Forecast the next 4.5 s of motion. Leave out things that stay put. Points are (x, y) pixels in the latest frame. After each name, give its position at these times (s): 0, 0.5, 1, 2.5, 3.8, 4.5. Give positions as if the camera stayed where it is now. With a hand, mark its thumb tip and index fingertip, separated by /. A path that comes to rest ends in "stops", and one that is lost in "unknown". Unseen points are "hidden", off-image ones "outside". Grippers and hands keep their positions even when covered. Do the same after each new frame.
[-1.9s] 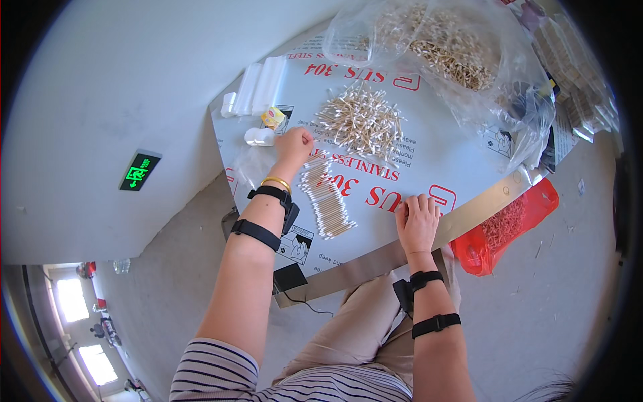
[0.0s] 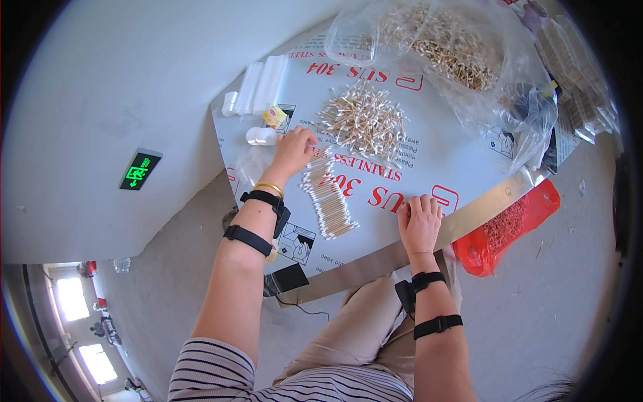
wooden cotton swab: hidden hidden (326, 141) (342, 234) outside outside
left hand: (310, 149)/(312, 142) (306, 147)/(305, 145) (327, 144)/(318, 143) (343, 236)/(325, 221) outside outside
right hand: (407, 205)/(411, 208) (406, 205)/(411, 208) (406, 205)/(411, 208) (399, 201)/(396, 202) (540, 324)/(544, 324) (506, 340)/(502, 335)

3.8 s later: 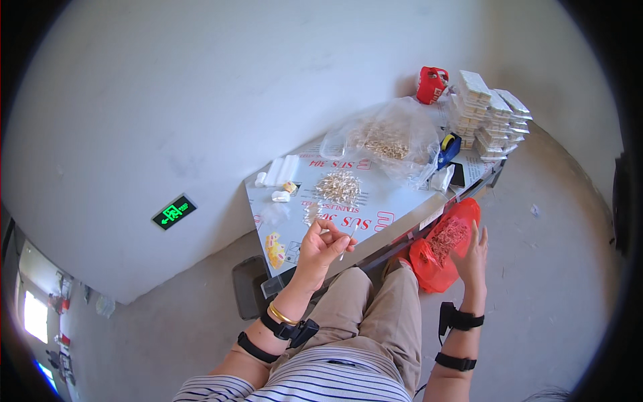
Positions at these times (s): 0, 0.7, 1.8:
wooden cotton swab: (349, 242) (343, 247) (308, 205)
left hand: (348, 239)/(337, 230) (341, 246)/(330, 236) (306, 208)/(305, 207)
right hand: (464, 241)/(468, 239) (410, 219)/(411, 224) (375, 229)/(375, 221)

